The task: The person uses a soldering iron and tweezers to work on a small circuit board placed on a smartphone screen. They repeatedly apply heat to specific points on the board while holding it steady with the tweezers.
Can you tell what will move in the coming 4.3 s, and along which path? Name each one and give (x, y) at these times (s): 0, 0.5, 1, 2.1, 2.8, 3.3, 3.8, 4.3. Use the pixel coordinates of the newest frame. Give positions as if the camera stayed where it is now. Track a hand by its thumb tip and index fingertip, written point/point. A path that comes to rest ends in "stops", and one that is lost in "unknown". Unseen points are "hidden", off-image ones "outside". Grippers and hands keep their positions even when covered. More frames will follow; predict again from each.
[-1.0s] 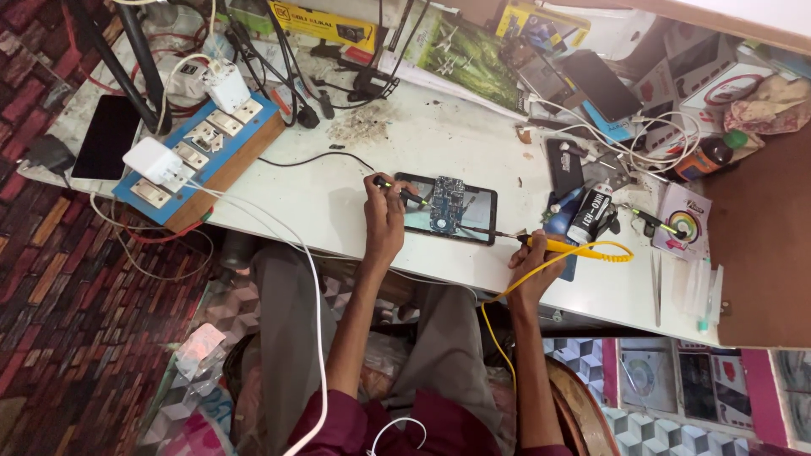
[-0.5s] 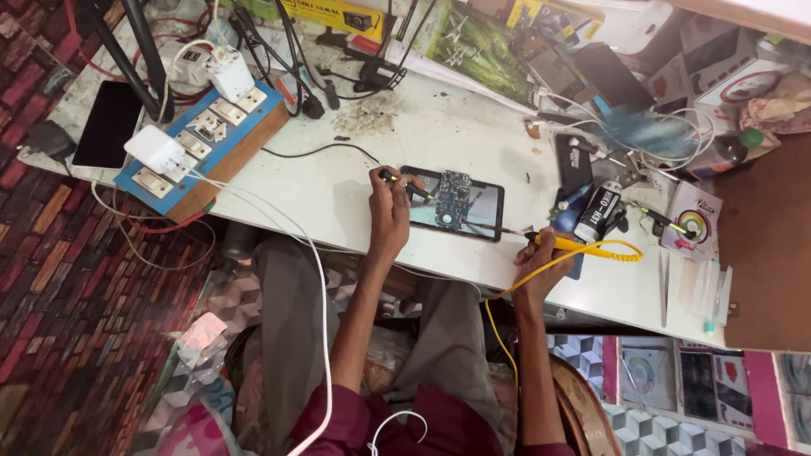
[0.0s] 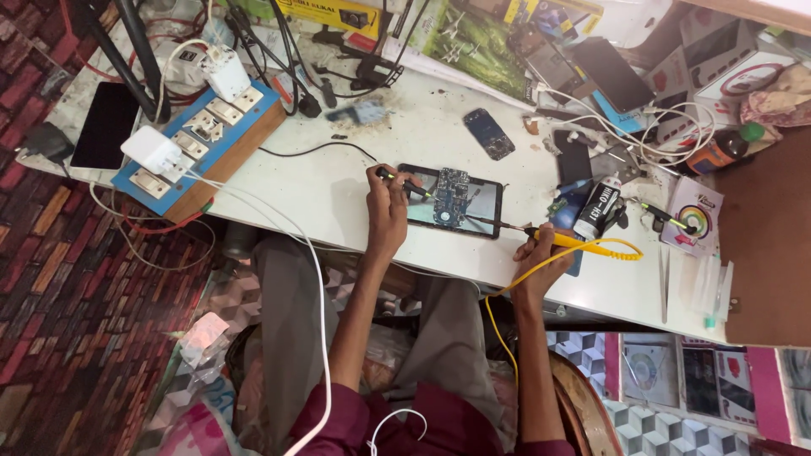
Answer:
black and green hand tool: (403, 182) (403, 183) (403, 181) (403, 184) (656, 278) (492, 196) (404, 151) (408, 168)
left hand: (398, 176)/(396, 174) (396, 174)/(395, 173) (396, 174)/(394, 173) (394, 174)/(394, 175) (658, 324)/(648, 283) (513, 190)/(509, 210) (409, 157)/(421, 152) (410, 165)/(428, 161)
right hand: (549, 225)/(541, 234) (547, 225)/(543, 233) (547, 224)/(540, 232) (543, 226)/(538, 233) (571, 238)/(551, 230) (540, 220)/(533, 228) stops

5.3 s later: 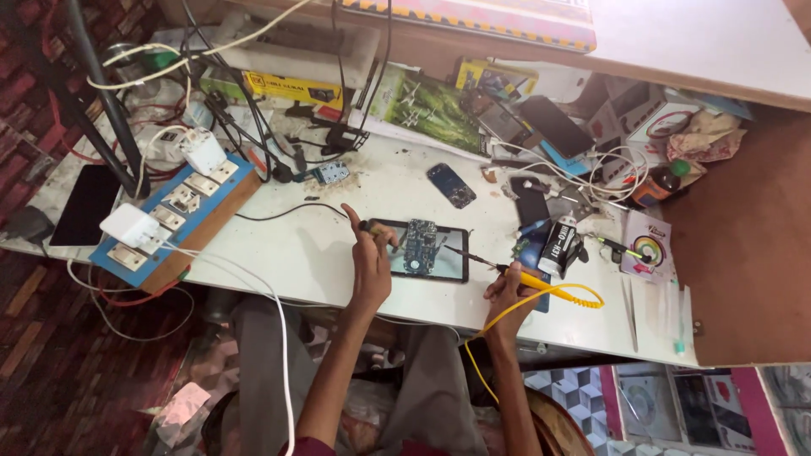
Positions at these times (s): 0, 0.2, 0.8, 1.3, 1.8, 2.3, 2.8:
yellow soldering iron: (527, 279) (522, 280) (524, 280) (520, 274) stops
left hand: (385, 230)/(343, 205) (387, 231)/(366, 218) (382, 230)/(351, 205) (377, 231)/(368, 209) (377, 231)/(373, 212) (374, 236)/(378, 216) (374, 262)/(400, 251)
right hand: (516, 265)/(512, 270) (510, 267)/(507, 275) (512, 266)/(506, 274) (508, 262)/(501, 271) stops

